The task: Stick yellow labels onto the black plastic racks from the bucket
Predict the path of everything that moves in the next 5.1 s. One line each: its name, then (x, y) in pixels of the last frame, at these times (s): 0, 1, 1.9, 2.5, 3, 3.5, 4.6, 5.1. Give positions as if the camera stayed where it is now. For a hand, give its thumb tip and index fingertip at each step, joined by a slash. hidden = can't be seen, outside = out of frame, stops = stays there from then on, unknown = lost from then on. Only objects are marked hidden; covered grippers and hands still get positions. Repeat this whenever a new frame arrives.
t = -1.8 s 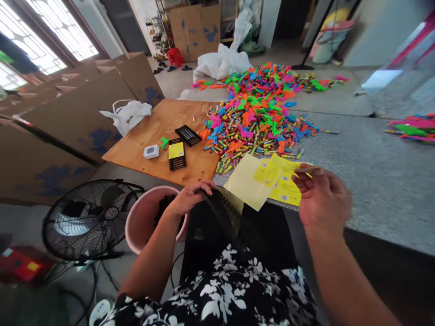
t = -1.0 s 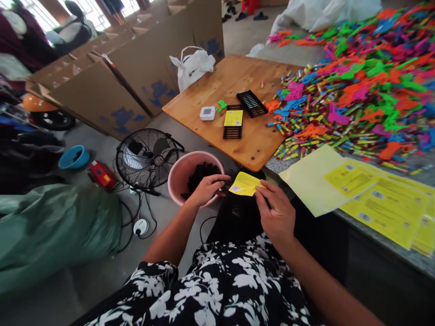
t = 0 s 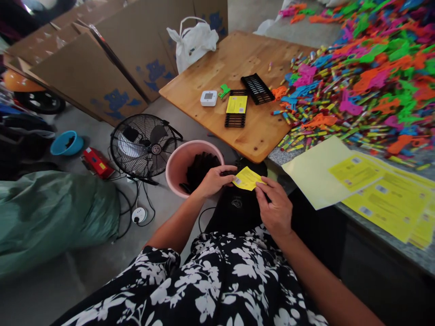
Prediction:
black plastic rack: (239, 185) (255, 202) (260, 161) (221, 108) stops
yellow label: (247, 179) (255, 201) (259, 160) (222, 104) stops
yellow label: (356, 171) (356, 171) (356, 171) (356, 171) (356, 171) (378, 167) hidden hidden
pale yellow backing sheet: (331, 171) (331, 171) (331, 171) (331, 171) (330, 168) (352, 181) (326, 218) (317, 216)
left hand: (238, 178)/(237, 169) (248, 188)/(252, 178) (258, 173)/(254, 174) (271, 155)/(278, 142) (294, 180)/(305, 174) (319, 202)/(327, 189) (331, 199)/(325, 192) (319, 195)/(319, 192)
right hand: (259, 189)/(254, 184) (259, 175)/(259, 185) (281, 195)/(273, 174) unknown

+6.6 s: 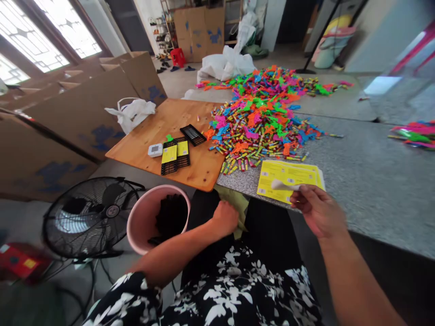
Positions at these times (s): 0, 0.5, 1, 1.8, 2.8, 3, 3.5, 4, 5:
black plastic rack: hidden hidden hidden (189, 201) (211, 203) (212, 203) stops
yellow label: (285, 187) (253, 201) (221, 215) (212, 194) (210, 197) (210, 197) (212, 198) (213, 197) (215, 203)
pale yellow backing sheet: (235, 207) (218, 230) stops
left hand: (235, 218)/(234, 218) (175, 208)/(174, 207) unknown

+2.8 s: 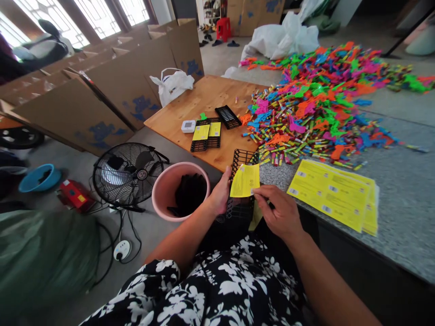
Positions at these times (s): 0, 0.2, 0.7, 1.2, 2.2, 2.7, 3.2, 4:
black plastic rack: (242, 187) (243, 188) (244, 189) (243, 188) (241, 191) (224, 155) (211, 127) (211, 127)
yellow label: (245, 181) (245, 181) (246, 183) (245, 182) (241, 190) (225, 155) (212, 126) (212, 126)
sheet of yellow labels: (328, 193) (328, 193) (328, 193) (328, 193) (328, 193) (328, 193) (299, 191) (279, 197)
left hand: (230, 167)/(253, 180) (230, 168)/(253, 182) (232, 169)/(255, 184) (239, 179)/(252, 182) (234, 164)/(244, 180) unknown
right hand: (257, 197)/(251, 193) (257, 197)/(251, 193) (256, 198)/(251, 194) (255, 199)/(251, 195) (247, 210)/(245, 203) (292, 198)/(306, 181) (279, 216)/(282, 200) (313, 194)/(295, 198)

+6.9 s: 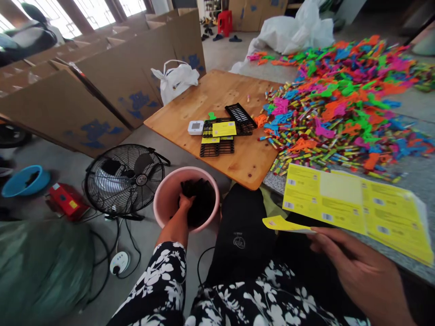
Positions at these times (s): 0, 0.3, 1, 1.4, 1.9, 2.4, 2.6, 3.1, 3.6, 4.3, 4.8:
black plastic rack: (190, 190) (199, 190) (254, 191) (257, 202) (269, 199) (273, 208) (273, 208) (274, 209) (272, 203) (272, 208) (237, 153)
yellow label: (287, 225) (280, 212) (301, 196) (321, 197) (314, 198) (288, 194) (285, 195) (281, 199) (275, 197) (273, 202) (234, 149)
right hand: (316, 238)/(312, 231) (308, 227)/(305, 219) (319, 220)/(324, 212) (340, 223)/(345, 214) (332, 221)/(335, 213) (299, 217)/(299, 208) (296, 217)/(297, 208) (290, 218)/(289, 210) (282, 222)/(280, 210) (294, 207)/(281, 219) (305, 199)/(309, 191)

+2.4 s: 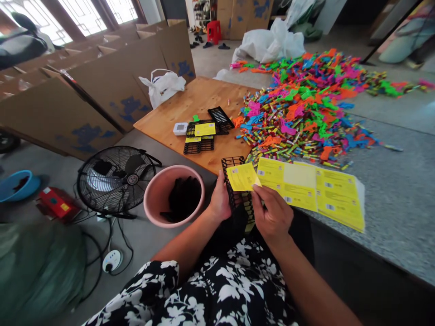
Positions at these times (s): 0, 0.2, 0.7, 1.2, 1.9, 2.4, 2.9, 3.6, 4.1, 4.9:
black plastic rack: (239, 192) (240, 193) (240, 193) (237, 187) (236, 192) (210, 149) (203, 138) stops
yellow label: (243, 177) (242, 178) (240, 182) (239, 182) (238, 187) (210, 146) (201, 136) stops
sheet of yellow labels: (287, 184) (287, 184) (287, 184) (287, 184) (287, 184) (287, 184) (288, 185) (265, 188) (270, 196) (269, 201)
left hand: (223, 171)/(247, 173) (224, 171)/(247, 174) (223, 171)/(248, 173) (233, 172)/(244, 171) (226, 170)/(236, 177) (214, 148)/(209, 145) (240, 159)/(230, 145) (265, 179)/(267, 176) (271, 183)/(273, 181) (268, 186)/(270, 184)
right hand: (254, 195)/(252, 187) (253, 196)/(251, 188) (250, 198)/(247, 191) (244, 202)/(242, 192) (252, 189)/(247, 201) (265, 184)/(272, 178) (296, 204)/(284, 196) (270, 187)/(281, 181) (284, 190)/(288, 187) (300, 188)/(291, 189)

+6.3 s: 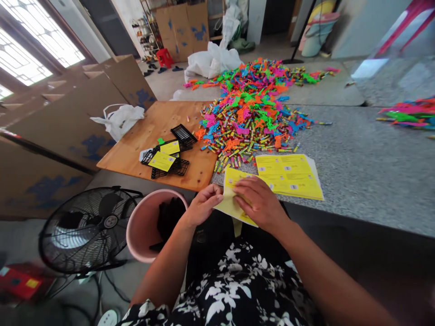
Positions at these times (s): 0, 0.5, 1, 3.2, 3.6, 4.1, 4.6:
black plastic rack: hidden hidden hidden hidden (146, 208) (194, 207) (209, 213)
sheet of yellow labels: (239, 197) (240, 198) (240, 199) (233, 175) stops
left hand: (223, 196)/(218, 199) (233, 199)/(236, 193) (235, 200)/(238, 192) (170, 215)/(162, 210) (152, 211)/(153, 207) (175, 191)/(195, 190) (189, 185)/(216, 188)

